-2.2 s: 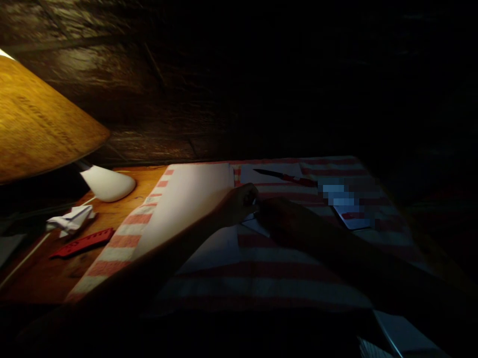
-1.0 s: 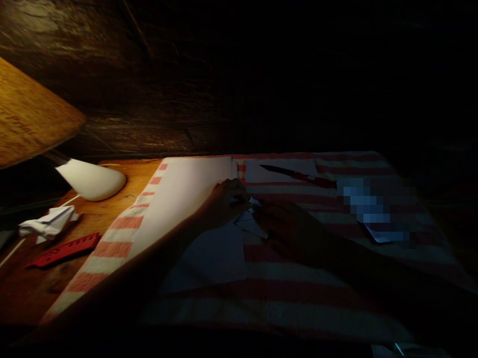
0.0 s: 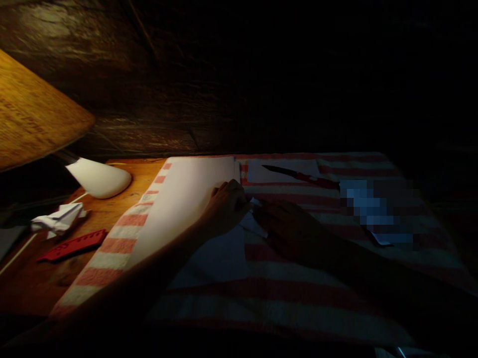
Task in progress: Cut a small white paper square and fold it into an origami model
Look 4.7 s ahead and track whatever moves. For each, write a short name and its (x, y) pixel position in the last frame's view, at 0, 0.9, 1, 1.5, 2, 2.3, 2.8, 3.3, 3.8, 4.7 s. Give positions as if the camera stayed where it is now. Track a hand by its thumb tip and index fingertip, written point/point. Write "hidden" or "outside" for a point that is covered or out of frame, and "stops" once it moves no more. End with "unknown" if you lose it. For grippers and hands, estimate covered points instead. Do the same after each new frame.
left hand: (249, 205)/(244, 206) (247, 203)/(243, 202) (247, 204)/(245, 198) (248, 212)/(256, 211) (244, 209)/(255, 211) (227, 209)/(255, 211) (228, 208)/(251, 212) (224, 207)/(254, 206) (237, 200)/(248, 191) (247, 203)/(246, 203)

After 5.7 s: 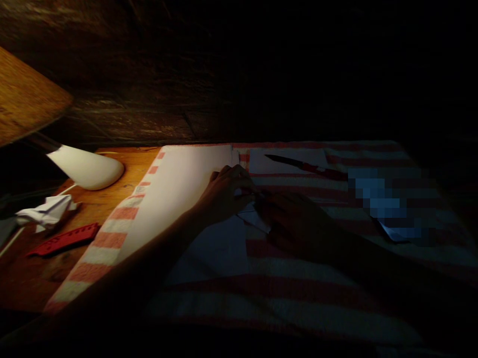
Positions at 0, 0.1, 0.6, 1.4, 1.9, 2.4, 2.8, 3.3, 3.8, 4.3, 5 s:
small folded white paper origami: (253, 214) (254, 214) (254, 215) (254, 214) (255, 214) (255, 216) (259, 213) (266, 217) (275, 221) (273, 221) (271, 224)
left hand: (254, 197)/(257, 191) (253, 198)/(255, 191) (250, 204)/(255, 192) (242, 197)/(255, 193) (244, 201)/(257, 192) (247, 200)/(261, 200) (252, 211)/(259, 203) (257, 216)/(268, 207) (270, 226)/(266, 226) (260, 226)/(276, 222) (259, 229)/(272, 220)
right hand: (270, 234)/(258, 216) (270, 232)/(257, 211) (270, 233)/(256, 210) (271, 232)/(254, 208) (269, 233)/(255, 208) (271, 232)/(256, 210) (271, 230)/(261, 199) (278, 217)/(275, 201) (285, 210)/(287, 205) (280, 220)/(276, 206) (284, 224)/(280, 227)

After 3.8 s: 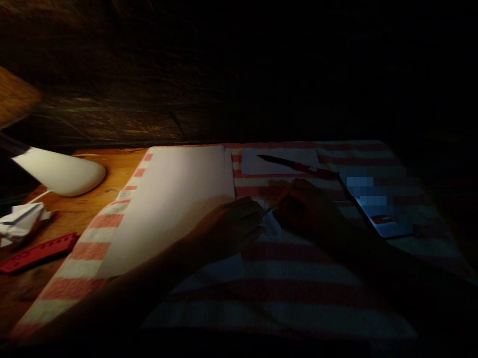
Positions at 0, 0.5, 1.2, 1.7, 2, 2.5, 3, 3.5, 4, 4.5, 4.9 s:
left hand: (265, 228)/(260, 228) (254, 229)/(271, 224) (254, 231)/(267, 222) (252, 231)/(263, 225) (252, 231)/(262, 225) (253, 231)/(261, 225) (253, 231)/(266, 222) (254, 231)/(269, 220) (254, 229)/(266, 224) (253, 229)/(272, 216) (254, 230)/(271, 218)
right hand: (279, 211)/(281, 206) (274, 221)/(270, 207) (278, 226)/(275, 229) (278, 225)/(274, 230) (281, 228)/(280, 238) (283, 227)/(281, 239) (286, 228)/(278, 234) (277, 225)/(268, 215) (280, 223)/(268, 221) (286, 210)/(278, 204) (283, 210)/(270, 202)

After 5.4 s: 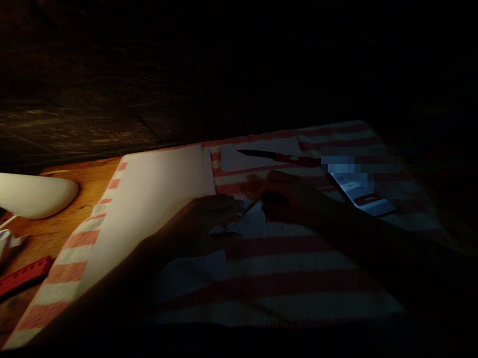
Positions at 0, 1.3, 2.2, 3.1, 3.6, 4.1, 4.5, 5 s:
left hand: (236, 235)/(244, 219) (232, 202)/(236, 210) (238, 227)/(253, 222) (238, 228)/(252, 221) (243, 234)/(253, 223) (239, 228)/(252, 226) (247, 227)/(249, 226) (244, 226)/(253, 221)
right hand: (265, 209)/(256, 202) (260, 205)/(257, 208) (268, 220)/(267, 223) (262, 218)/(251, 208) (264, 205)/(260, 203) (256, 233)/(259, 221) (254, 231)/(256, 227) (260, 218)/(255, 210)

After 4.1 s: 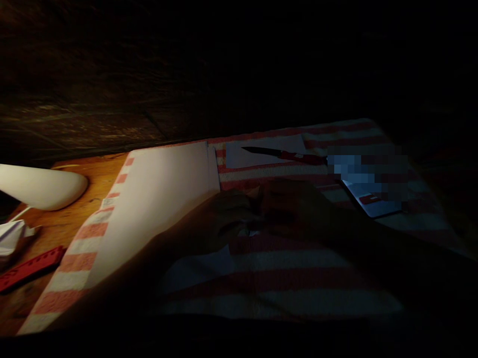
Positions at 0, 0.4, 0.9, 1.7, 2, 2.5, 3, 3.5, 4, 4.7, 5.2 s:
small folded white paper origami: (254, 216) (255, 215) (256, 213) (257, 212) (258, 211) (259, 215) (260, 230) (257, 233) (260, 230) stops
left hand: (243, 223)/(256, 222) (250, 223)/(253, 222) (248, 222)/(257, 218) (248, 222)/(262, 213) (248, 221)/(265, 214) (251, 227)/(260, 217) (248, 240)/(256, 237) (246, 235)/(261, 231) (247, 237)/(261, 230) stops
right hand: (260, 229)/(262, 217) (257, 227)/(259, 223) (264, 214)/(259, 206) (270, 206)/(276, 206) (277, 202)/(279, 207) (267, 198)/(272, 204) (269, 214)/(273, 217) (278, 231)/(269, 220) (279, 218)/(283, 225) (270, 213)/(280, 216) (267, 213)/(279, 218)

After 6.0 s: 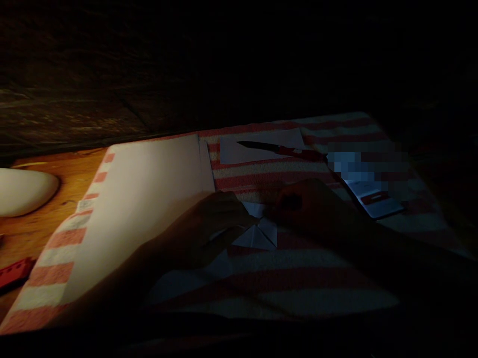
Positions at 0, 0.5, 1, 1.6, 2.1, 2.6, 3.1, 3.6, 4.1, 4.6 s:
left hand: (243, 228)/(258, 226) (248, 228)/(258, 221) (247, 232)/(261, 226) (250, 225)/(260, 223) (251, 224)/(259, 226) (253, 230)/(264, 226) (247, 230)/(264, 227) (244, 230)/(269, 223) (241, 235)/(271, 223) (234, 245)/(268, 224)
right hand: (270, 213)/(275, 214) (270, 213)/(275, 216) (268, 219)/(275, 220) (273, 211)/(280, 218) (266, 212)/(282, 216) (270, 211)/(279, 215) (275, 205)/(282, 208) (316, 283)/(296, 237) (299, 243)/(283, 220) (292, 242)/(271, 217)

